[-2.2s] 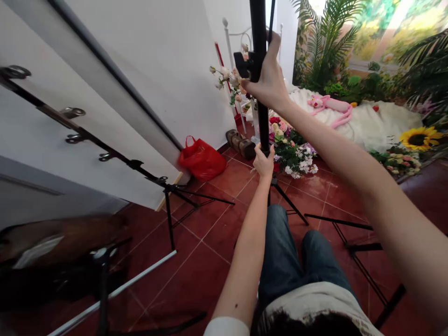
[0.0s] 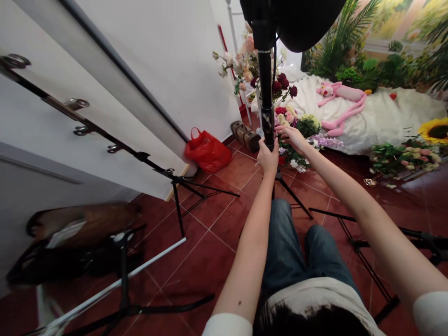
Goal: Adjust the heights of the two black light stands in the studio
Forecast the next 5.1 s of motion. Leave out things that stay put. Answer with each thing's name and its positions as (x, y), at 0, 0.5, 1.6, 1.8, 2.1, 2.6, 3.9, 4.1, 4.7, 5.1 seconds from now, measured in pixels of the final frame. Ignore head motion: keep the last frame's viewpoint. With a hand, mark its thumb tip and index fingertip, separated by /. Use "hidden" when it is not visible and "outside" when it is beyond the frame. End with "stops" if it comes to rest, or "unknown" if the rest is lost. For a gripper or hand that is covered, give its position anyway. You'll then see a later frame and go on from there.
black light stand with dome reflector lamp: (269, 136) (270, 136) (271, 136) (270, 135) (267, 135) (268, 152) stops
black light stand with studio lamp: (423, 243) (423, 243) (423, 243) (423, 243) (423, 243) (423, 243) outside outside outside outside
right hand: (278, 129)/(278, 131) (269, 134)/(275, 134) (280, 126)/(276, 142) (279, 127)/(276, 144) (304, 151)/(301, 167) outside unknown

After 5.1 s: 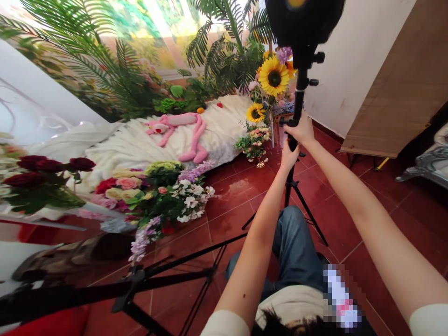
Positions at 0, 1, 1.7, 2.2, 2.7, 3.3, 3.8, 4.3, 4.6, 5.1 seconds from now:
black light stand with dome reflector lamp: (59, 297) (59, 297) (59, 297) (59, 297) (59, 297) (59, 297) (19, 282) (11, 282) (10, 284) (16, 281)
black light stand with studio lamp: (293, 142) (295, 144) (295, 145) (295, 144) (295, 152) (222, 239) stops
left hand: (302, 142)/(295, 137) (296, 139)/(296, 144) (296, 139)/(296, 144) (296, 139)/(296, 143) (285, 179)/(287, 178) (32, 321)/(42, 321) outside outside outside (13, 298)/outside
right hand: (284, 120)/(290, 111) (298, 159)/(305, 159) (303, 147)/(301, 163) (305, 149)/(304, 164) (303, 146)/(303, 159) (228, 175)/(224, 185) outside/(28, 287) unknown

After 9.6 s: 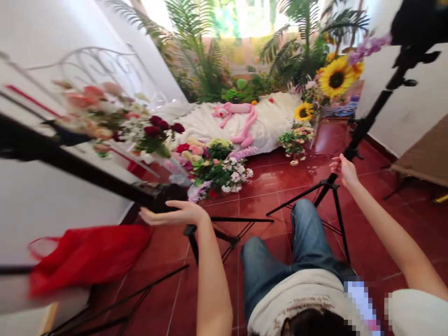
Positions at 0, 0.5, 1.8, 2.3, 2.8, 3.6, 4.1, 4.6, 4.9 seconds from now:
black light stand with studio lamp: (352, 147) (352, 147) (351, 145) (353, 143) (358, 138) (355, 142) stops
left hand: (167, 206)/(145, 208) (349, 148)/(345, 143) (359, 147)/(354, 142) (356, 143)/(353, 143) (360, 139)/(355, 144) (359, 141)/(355, 145) stops
right hand: (340, 154)/(333, 160) (364, 154)/(358, 160) (349, 144)/(359, 134) (350, 119)/(349, 127) (359, 90)/(362, 101) (359, 160)/(362, 153) (363, 151)/(365, 154) (362, 153)/(360, 156) (355, 156)/(359, 155)

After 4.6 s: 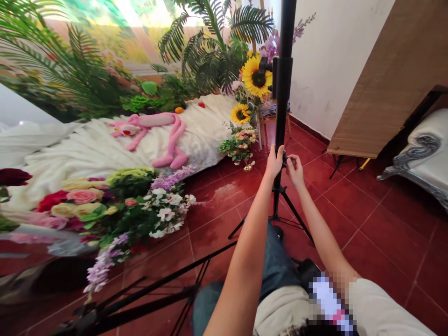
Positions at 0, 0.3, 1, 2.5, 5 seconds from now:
black light stand with studio lamp: (279, 147) (278, 147) outside stops
left hand: (282, 146)/(283, 150) (282, 146)/(283, 148) (255, 174)/(251, 172) outside unknown
right hand: (288, 157)/(289, 159) (283, 162)/(288, 159) (290, 154)/(294, 165) (75, 266)/(148, 255) unknown

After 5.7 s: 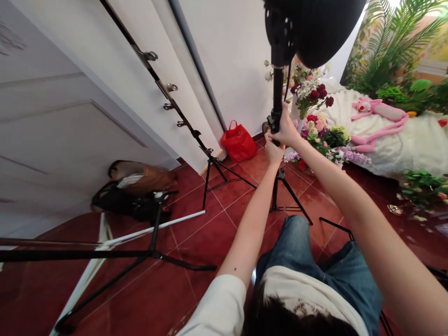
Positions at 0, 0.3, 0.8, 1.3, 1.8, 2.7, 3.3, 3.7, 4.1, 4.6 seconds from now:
right hand: (264, 125)/(272, 99) (264, 126)/(275, 100) (292, 143)/(287, 135) (286, 137)/(281, 138) (283, 133)/(284, 141) unknown

